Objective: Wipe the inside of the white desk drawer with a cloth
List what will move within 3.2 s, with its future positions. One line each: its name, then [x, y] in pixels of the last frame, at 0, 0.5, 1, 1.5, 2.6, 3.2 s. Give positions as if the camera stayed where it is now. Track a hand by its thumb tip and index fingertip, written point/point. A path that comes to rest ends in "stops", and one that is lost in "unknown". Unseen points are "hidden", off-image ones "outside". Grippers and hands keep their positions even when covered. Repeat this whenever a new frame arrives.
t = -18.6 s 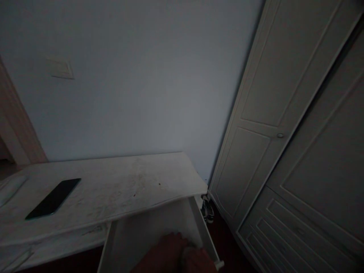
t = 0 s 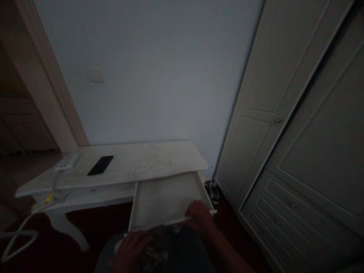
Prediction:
patterned grey cloth: hidden [180, 245] [196, 213] [159, 229] [198, 214] [158, 231]
white desk drawer: [169, 202] [169, 202] [169, 202] [169, 202] [171, 196] [172, 194]
right hand: [179, 225]/[186, 217] [190, 210]/[189, 210] [200, 244]/[204, 226] [158, 238]/[160, 218] [202, 219]/[197, 204] [149, 231]/[148, 221]

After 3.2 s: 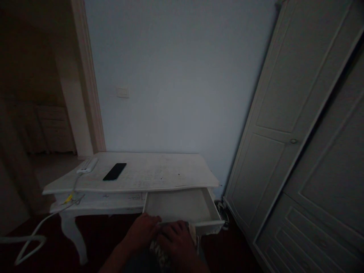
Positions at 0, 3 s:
patterned grey cloth: [165, 250] [198, 247]
left hand: [160, 226]/[161, 224] [162, 220]/[158, 231]
right hand: [155, 249]/[156, 237] [208, 234]/[207, 229]

